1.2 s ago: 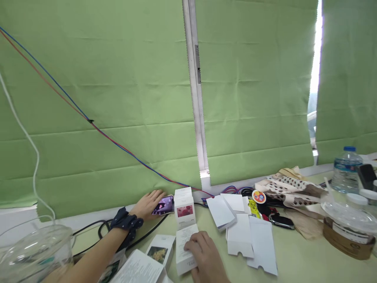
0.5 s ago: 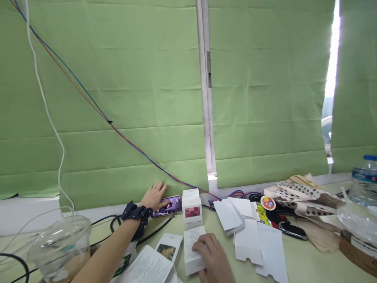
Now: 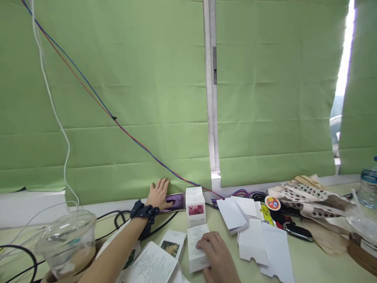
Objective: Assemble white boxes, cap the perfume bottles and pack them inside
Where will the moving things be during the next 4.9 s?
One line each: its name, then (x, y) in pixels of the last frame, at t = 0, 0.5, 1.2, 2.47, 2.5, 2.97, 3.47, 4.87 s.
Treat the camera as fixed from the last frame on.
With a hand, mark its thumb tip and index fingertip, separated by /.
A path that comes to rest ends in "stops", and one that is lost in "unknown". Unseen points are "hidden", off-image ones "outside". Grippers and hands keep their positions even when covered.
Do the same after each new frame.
white perfume box with pink flower picture: (199, 247) (198, 248) (198, 252) (211, 275) (210, 276) (214, 272) (212, 266) (212, 262)
left hand: (172, 201)/(170, 182) (168, 194)/(167, 185) (150, 235)/(155, 226) outside/(189, 271) outside/(188, 272) (194, 277)/(191, 260) (204, 275)/(200, 266) outside/(203, 236)
right hand: (211, 269)/(197, 251) (211, 270)/(196, 252) (214, 269)/(197, 255) (220, 268)/(220, 252) (221, 269)/(220, 253) (224, 261)/(222, 247) (228, 253)/(227, 246) (219, 248)/(213, 252)

